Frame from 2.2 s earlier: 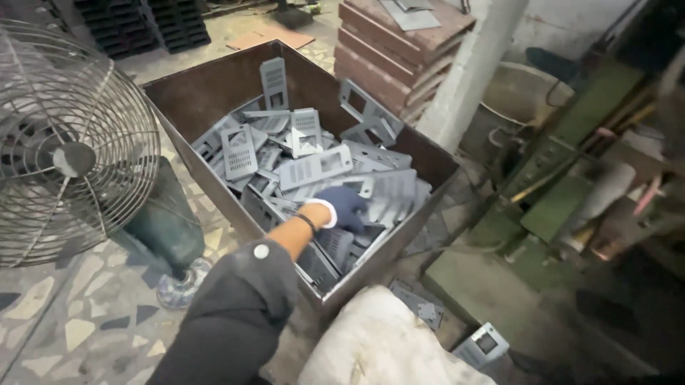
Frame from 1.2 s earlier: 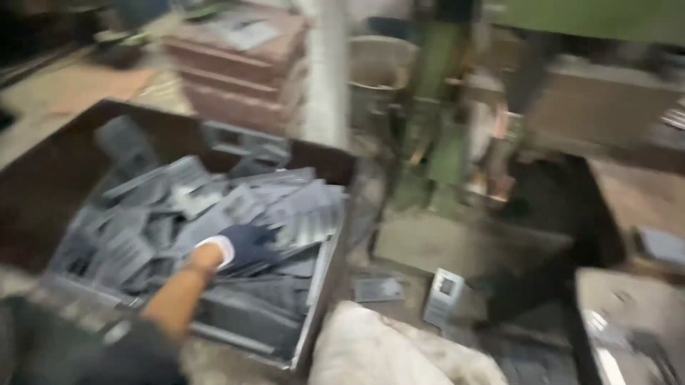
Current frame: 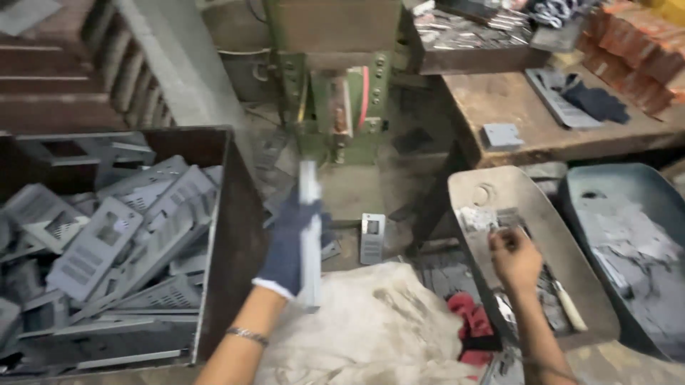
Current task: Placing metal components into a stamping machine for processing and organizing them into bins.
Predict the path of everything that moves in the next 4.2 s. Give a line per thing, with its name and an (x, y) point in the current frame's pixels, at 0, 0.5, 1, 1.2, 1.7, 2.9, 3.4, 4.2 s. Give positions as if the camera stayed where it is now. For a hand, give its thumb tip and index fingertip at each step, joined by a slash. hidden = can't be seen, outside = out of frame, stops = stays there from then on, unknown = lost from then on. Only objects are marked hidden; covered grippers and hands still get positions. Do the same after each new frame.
gray vented metal panel: (309, 235) (348, 231) (348, 205) (339, 197) (319, 169) (293, 132) (304, 84) (307, 93)
small steel hinge: (504, 233) (359, 202) (358, 204) (356, 200) (352, 190) (322, 156) (334, 99) (340, 101)
left hand: (314, 203)/(314, 195) (372, 237)/(327, 174) (367, 229)/(334, 153) (364, 233)/(351, 169) (310, 200)/(318, 192) (277, 158)/(282, 151) (293, 101)/(293, 98) (298, 98)/(300, 110)
right hand: (492, 237)/(497, 240) (372, 213)/(372, 208) (391, 206)/(378, 209) (388, 201)/(392, 208) (371, 207)/(365, 195) (361, 170)/(364, 173) (375, 104)/(379, 108) (377, 100)/(376, 104)

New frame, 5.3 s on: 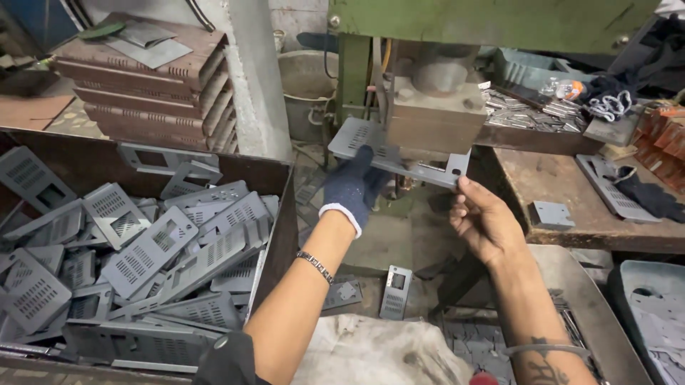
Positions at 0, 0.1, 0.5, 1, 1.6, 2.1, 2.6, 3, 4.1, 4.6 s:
gray vented metal panel: (394, 155) (393, 152) (375, 147) (366, 150) (360, 370) (375, 341) (397, 300) (424, 248) (431, 266) (431, 266)
small steel hinge: (426, 167) (425, 165) (397, 159) hidden hidden hidden hidden hidden (399, 271) (398, 272)
small gray cover plate: (552, 213) (552, 213) (552, 213) (552, 213) (572, 222) (572, 219) (519, 201) (421, 282) (418, 294) (417, 295)
left hand: (365, 150)/(365, 145) (365, 151)/(365, 147) (343, 145)/(345, 147) (329, 155)/(335, 149) (269, 331)/(279, 321) unknown
right hand: (465, 180)/(462, 184) (465, 180)/(462, 184) (439, 172)/(439, 174) (506, 206)/(503, 214) (547, 232)/(584, 229) (547, 229)/(583, 229) (502, 218)/(535, 192) (411, 297)/(430, 248) (439, 283)/(437, 270) (439, 285)/(436, 272)

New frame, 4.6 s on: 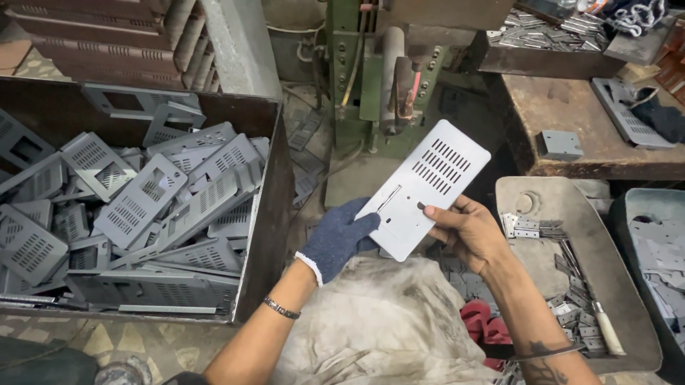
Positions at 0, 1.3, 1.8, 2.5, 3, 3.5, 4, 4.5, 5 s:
gray vented metal panel: (423, 189) (433, 173) (435, 89) (423, 88) (426, 85) (424, 90) (423, 86) (424, 85) (476, 206)
small steel hinge: (389, 198) (399, 181) (401, 94) (396, 87) (399, 84) (400, 88) (418, 136) (433, 178) (447, 214)
small gray cover plate: (406, 215) (416, 197) (426, 107) (426, 92) (428, 89) (430, 90) (430, 85) (430, 84) (469, 224)
left hand: (377, 218)/(387, 209) (388, 199)/(397, 189) (394, 111)/(404, 106) (398, 102)/(404, 96) (400, 102)/(405, 88) (395, 105)/(398, 86) (394, 94)/(392, 76) (394, 94)/(392, 74) (336, 160)/(332, 144)
right hand: (431, 209)/(428, 196) (445, 191)/(442, 176) (453, 92)/(446, 86) (448, 79)/(445, 74) (451, 76)/(447, 68) (456, 77)/(454, 71) (456, 67)/(454, 64) (458, 65)/(458, 56) (508, 203)/(496, 200)

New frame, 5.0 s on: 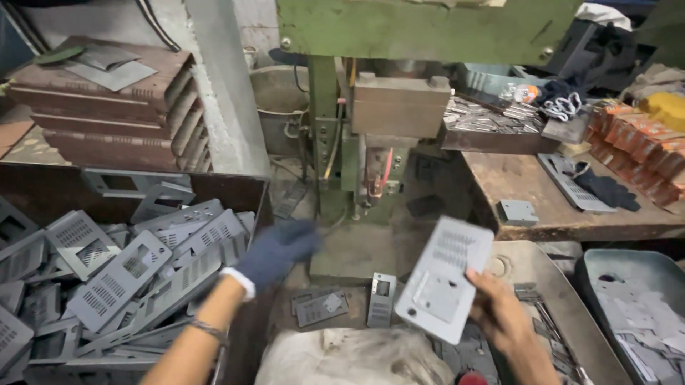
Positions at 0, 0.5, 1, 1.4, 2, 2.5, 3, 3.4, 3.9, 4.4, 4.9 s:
gray vented metal panel: (445, 278) (505, 314) (498, 319) hidden hidden hidden hidden hidden hidden hidden hidden
small steel hinge: (420, 287) (473, 313) (467, 317) hidden hidden hidden hidden hidden hidden hidden hidden
small gray cover plate: (439, 296) (489, 329) (484, 333) hidden hidden hidden hidden hidden hidden hidden hidden
gray vented metal panel: hidden hidden hidden (197, 273) (118, 233) (200, 258) (337, 246) (349, 268) (367, 268) (367, 249) (366, 253)
small steel hinge: hidden hidden hidden hidden hidden hidden hidden (554, 374) (463, 286) (387, 278) (385, 289)
left hand: (312, 242)/(309, 226) (206, 280)/(193, 279) (203, 286)/(189, 283) (206, 300)/(184, 279) (148, 248)/(150, 222) (165, 235)/(217, 200) (315, 255)/(319, 243) (337, 290)/(348, 272) (363, 298)/(369, 276) (366, 282)/(371, 266) (363, 285)/(368, 269)
right hand: (473, 274)/(462, 272) (532, 321)/(518, 314) (527, 325)/(516, 315) outside outside outside outside (562, 365)/(558, 364) (474, 299)/(465, 286) (400, 289)/(401, 276) (394, 295)/(398, 271)

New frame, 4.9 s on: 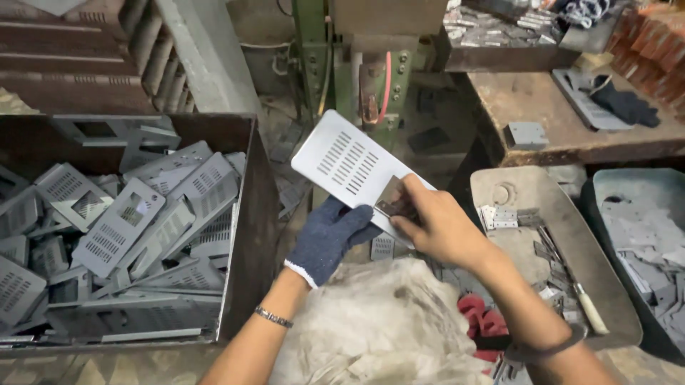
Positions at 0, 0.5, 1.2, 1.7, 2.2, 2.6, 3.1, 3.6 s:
gray vented metal panel: (366, 178) (340, 165) (337, 157) (331, 140) (331, 74) (335, 82) (347, 81) (349, 82)
small steel hinge: (387, 212) (372, 183) (374, 177) (371, 153) (367, 75) (371, 89) (380, 84) hidden
left hand: (364, 211)/(369, 194) (337, 191)/(340, 173) (337, 189)/(341, 177) (339, 173)/(338, 160) (339, 93)/(335, 86) (339, 96)/(334, 99) (306, 90)/(307, 94) (311, 86)/(307, 86)
right hand: (397, 218)/(401, 193) (417, 205)/(409, 201) (412, 196)/(410, 188) (416, 171)/(410, 169) (409, 87)/(411, 89) (408, 88)/(408, 90) (420, 90)/(424, 94) (425, 93)/(427, 97)

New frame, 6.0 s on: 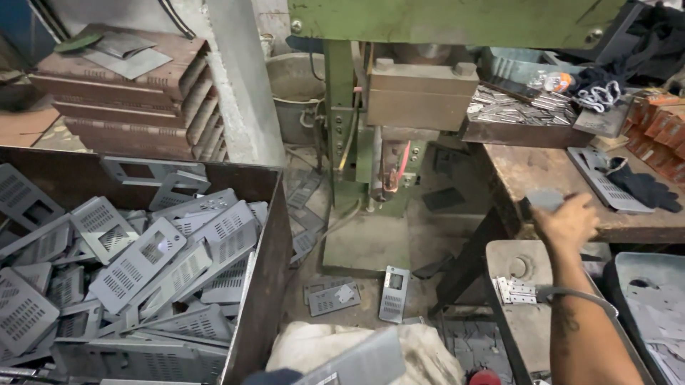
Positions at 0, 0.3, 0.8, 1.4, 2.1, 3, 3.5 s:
gray vented metal panel: (353, 365) (392, 263) (409, 234) (418, 236) (420, 224) stops
small steel hinge: hidden (368, 279) (381, 244) (386, 240) (388, 231) (388, 232) (391, 227)
small gray cover plate: (545, 200) (426, 210) (400, 256) (404, 258) (406, 249) (406, 249) (409, 244)
left hand: (301, 369)/(308, 357) (350, 296)/(359, 287) (370, 264)/(382, 256) (372, 257)/(381, 252) (376, 249)/(385, 243) (376, 250)/(385, 242) (378, 245)/(385, 236)
right hand: (531, 208)/(577, 200) (435, 230)/(462, 204) (412, 276)/(436, 233) (430, 250)/(429, 240) (433, 238)/(433, 231) stops

